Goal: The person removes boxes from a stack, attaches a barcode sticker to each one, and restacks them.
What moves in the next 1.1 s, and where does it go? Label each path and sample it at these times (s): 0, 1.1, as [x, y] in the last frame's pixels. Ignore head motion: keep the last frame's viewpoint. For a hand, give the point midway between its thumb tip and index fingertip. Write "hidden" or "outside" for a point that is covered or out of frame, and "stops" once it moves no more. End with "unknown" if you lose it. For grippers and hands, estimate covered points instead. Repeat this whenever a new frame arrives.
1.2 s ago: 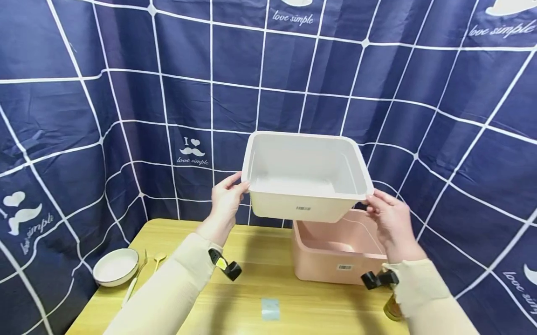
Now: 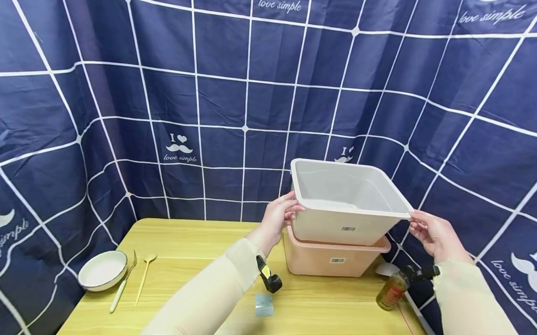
white plastic bin: [347, 202] [336, 217]
left hand: [305, 197] [295, 220]
right hand: [422, 214] [402, 238]

